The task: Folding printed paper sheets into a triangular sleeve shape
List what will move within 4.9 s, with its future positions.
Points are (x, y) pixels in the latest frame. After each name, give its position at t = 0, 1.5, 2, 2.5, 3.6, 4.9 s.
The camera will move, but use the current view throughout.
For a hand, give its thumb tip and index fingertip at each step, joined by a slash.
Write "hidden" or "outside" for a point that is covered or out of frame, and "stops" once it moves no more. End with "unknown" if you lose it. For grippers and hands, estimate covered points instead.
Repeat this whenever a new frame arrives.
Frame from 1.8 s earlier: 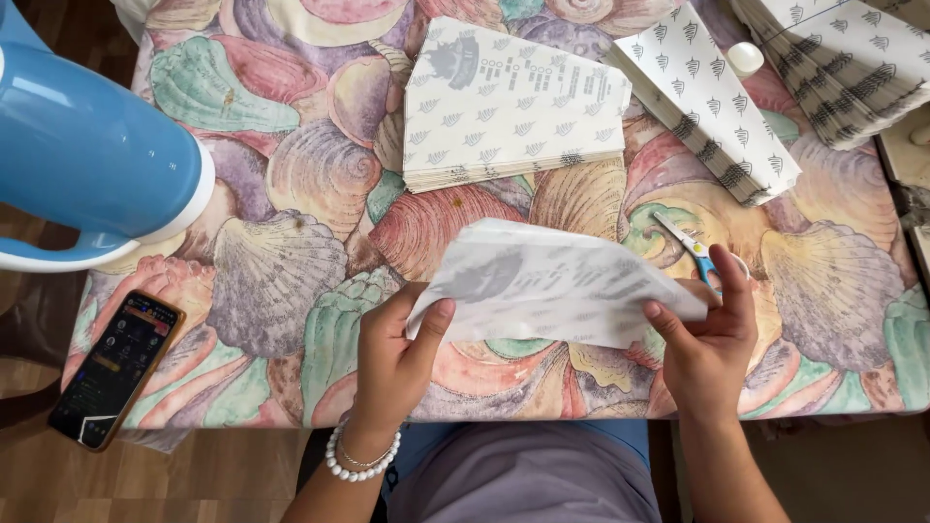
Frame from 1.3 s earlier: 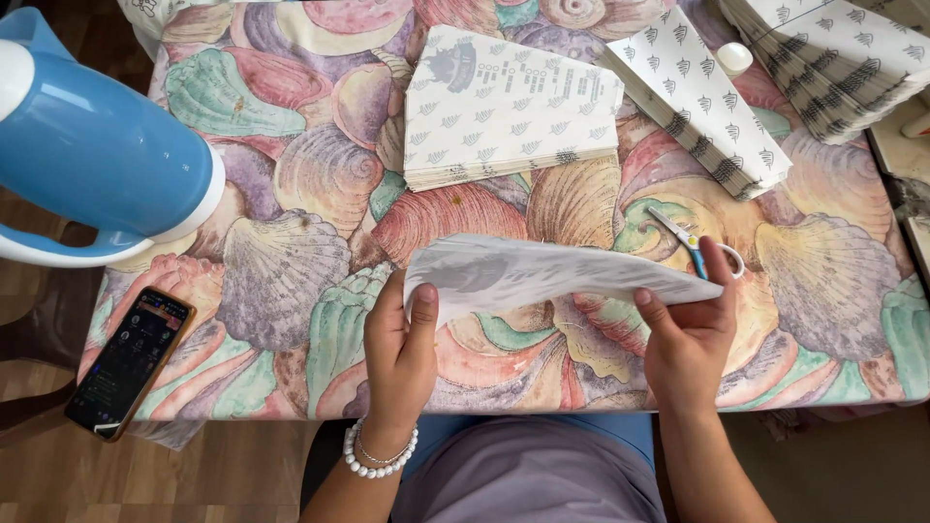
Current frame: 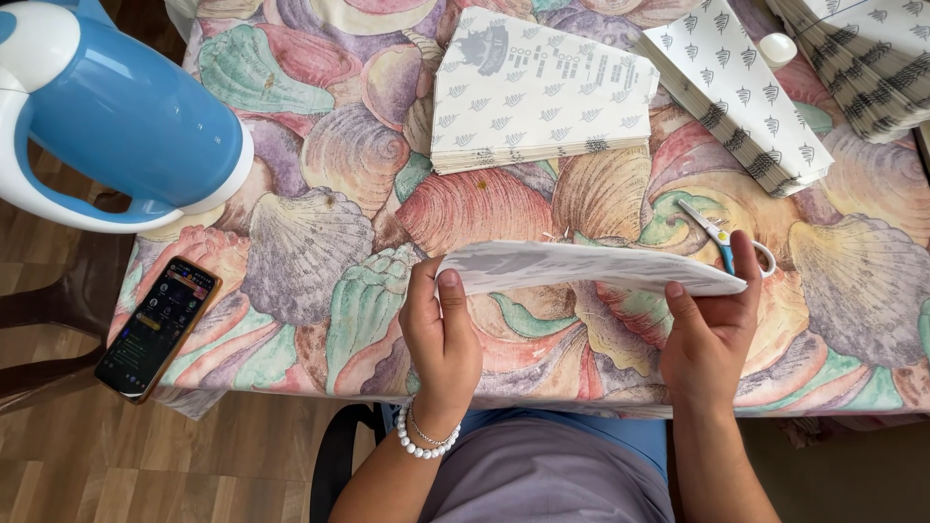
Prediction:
printed white paper sheets: (581, 267) (587, 255) (583, 250) (562, 250) (552, 347) (564, 347)
left hand: (438, 277)/(457, 269) (467, 260)/(469, 255) (475, 260)/(469, 255) (474, 264)/(470, 261) (476, 258)/(476, 258) (469, 260)/(465, 274)
right hand: (674, 286)/(746, 237) (682, 274)/(695, 258) (717, 263)/(769, 217) (588, 219)/(587, 212) (525, 273)/(519, 265) (655, 300)/(648, 298)

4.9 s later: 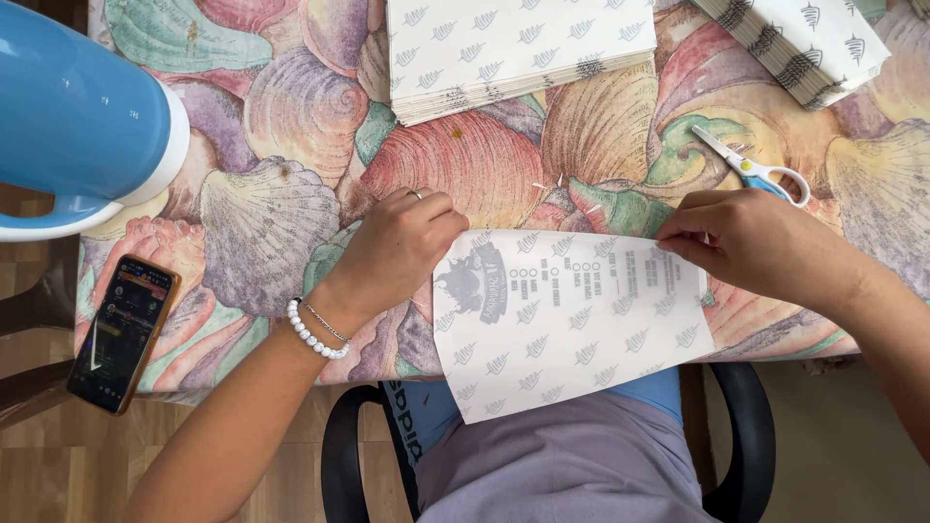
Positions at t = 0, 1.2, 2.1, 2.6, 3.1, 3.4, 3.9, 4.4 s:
left hand: (450, 225)/(447, 242) (488, 242)/(457, 255) (451, 239)/(448, 244) (496, 268)/(531, 230) (527, 294)/(537, 240) (525, 295)/(538, 239) (538, 296)/(563, 238) (542, 296)/(576, 241)
right hand: (668, 248)/(660, 246) (695, 261)/(588, 247) (669, 260)/(560, 243) (661, 257)/(557, 238) (662, 271)/(601, 244) (660, 268)/(605, 245) (674, 261)/(664, 263) (665, 264)/(676, 282)

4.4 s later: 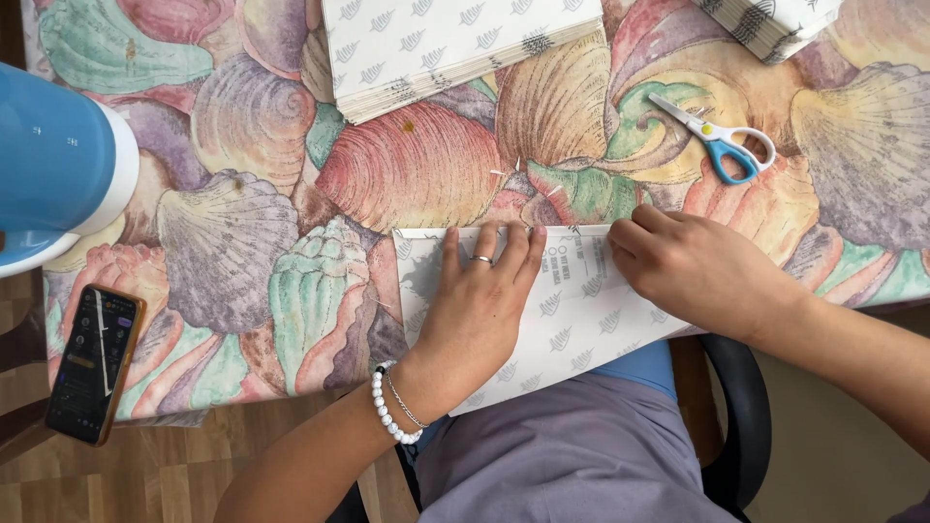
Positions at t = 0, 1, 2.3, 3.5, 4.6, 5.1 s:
printed white paper sheets: (535, 308) (538, 308) (539, 310) (545, 310) (602, 215) (670, 259)
left hand: (511, 287)/(538, 228) (513, 280)/(547, 224) (543, 281)/(575, 226) (555, 230)/(578, 228) (492, 266)/(490, 258) (482, 260)/(456, 162)
right hand: (632, 242)/(645, 259) (724, 219)/(682, 199) (638, 245)/(644, 250) (771, 250)/(739, 231) (625, 244)/(656, 200) (609, 233)/(520, 148)

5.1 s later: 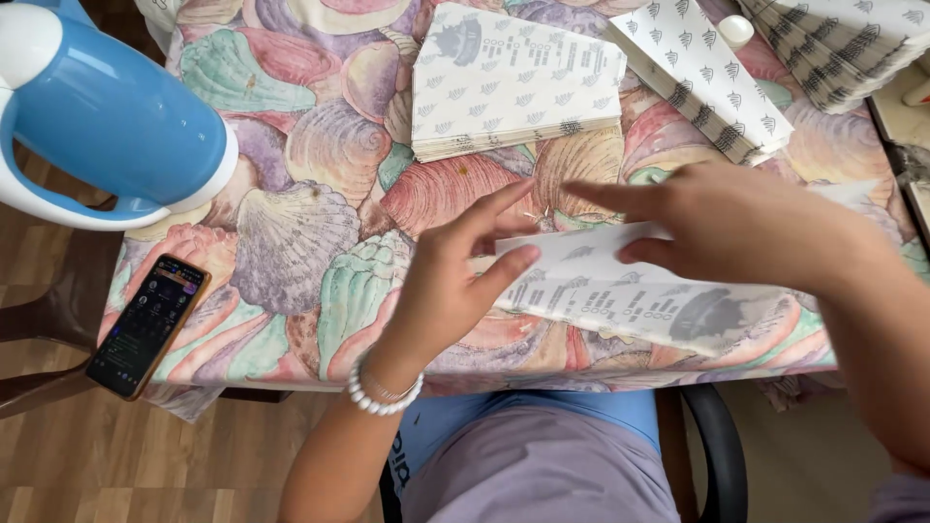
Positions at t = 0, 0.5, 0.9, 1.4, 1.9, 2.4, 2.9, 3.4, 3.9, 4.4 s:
printed white paper sheets: (668, 279) (614, 253) (618, 275) (619, 282) (619, 281) (615, 280) (615, 280) (607, 278) (611, 280) (606, 286)
left hand: (534, 253)/(528, 181) (490, 252)/(500, 245) (498, 299)/(512, 287) (505, 327)/(513, 325) (517, 331)/(513, 327) (513, 329)/(513, 320) (517, 333)/(506, 331) (504, 329)/(502, 328) (505, 341)/(502, 338) (498, 340)/(501, 341)
right hand: (623, 256)/(563, 188) (548, 317)/(538, 300) (525, 364)/(523, 329) (529, 370)/(530, 335) (571, 318)/(566, 319) (575, 321)/(570, 329) (535, 321)/(533, 288) (530, 316)/(523, 295) (528, 319)/(518, 290) (680, 255)/(679, 233)

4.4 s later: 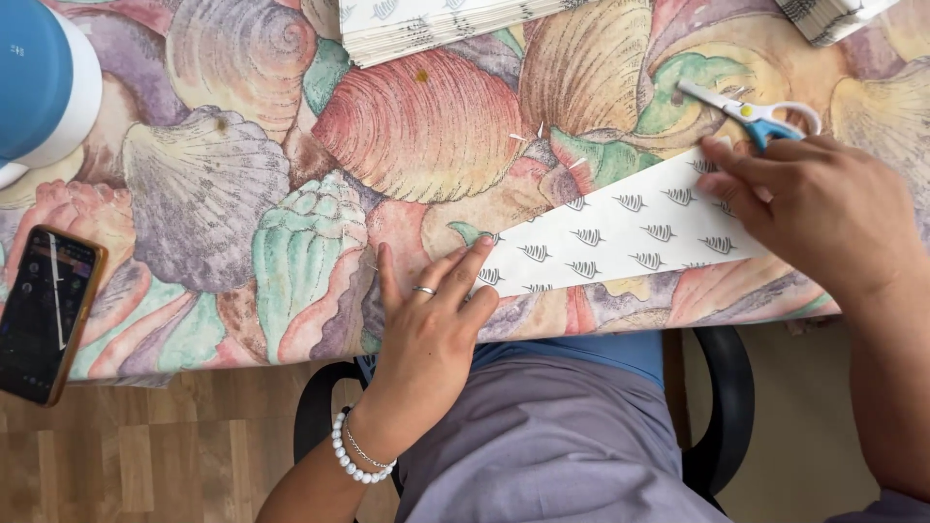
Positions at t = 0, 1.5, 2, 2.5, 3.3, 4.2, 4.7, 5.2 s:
left hand: (481, 311)/(485, 311) (503, 303)/(519, 290) (545, 329)/(519, 296) (528, 327)/(513, 297) (533, 339)/(549, 285) (551, 335)/(556, 276) (556, 336)/(548, 281) (602, 358)/(580, 276)
right hand: (716, 180)/(716, 148) (700, 271)/(683, 251) (626, 272)/(616, 220) (715, 173)/(703, 148) (683, 261)/(661, 254) (683, 255)/(675, 245) (687, 256)/(673, 252) (681, 262)/(676, 249)

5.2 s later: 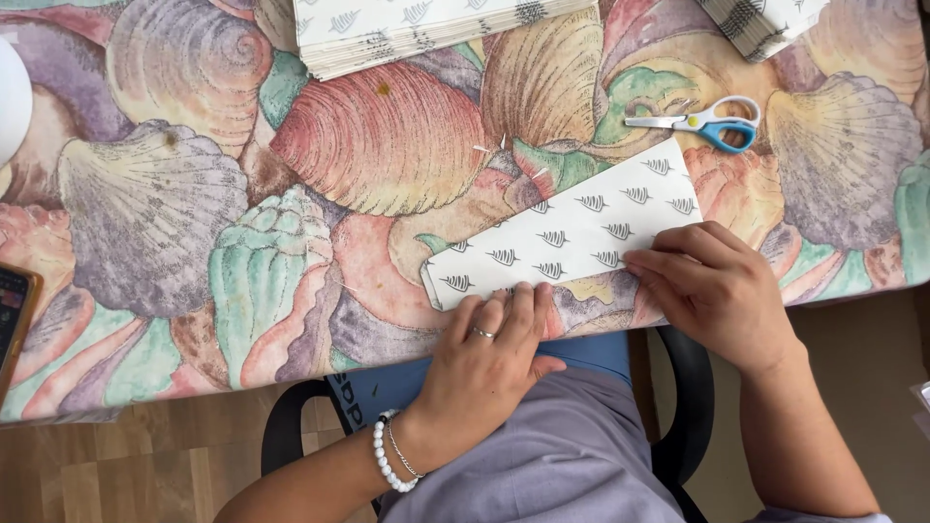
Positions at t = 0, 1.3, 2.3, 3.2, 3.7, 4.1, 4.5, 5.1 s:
printed white paper sheets: (574, 235) (577, 231) outside outside stops
printed white paper sheets: (429, 13) (429, 13) (429, 13) (429, 13) outside outside outside outside
left hand: (568, 364)/(545, 285) (574, 351)/(550, 284) outside/(662, 39) (239, 21)/outside (256, 26)/outside (330, 5)/outside (360, 42)/(359, 1) (352, 22)/outside
right hand: (638, 268)/(633, 256) (654, 274)/(639, 257) (799, 5)/outside outside (451, 2)/outside outside outside (427, 17)/outside

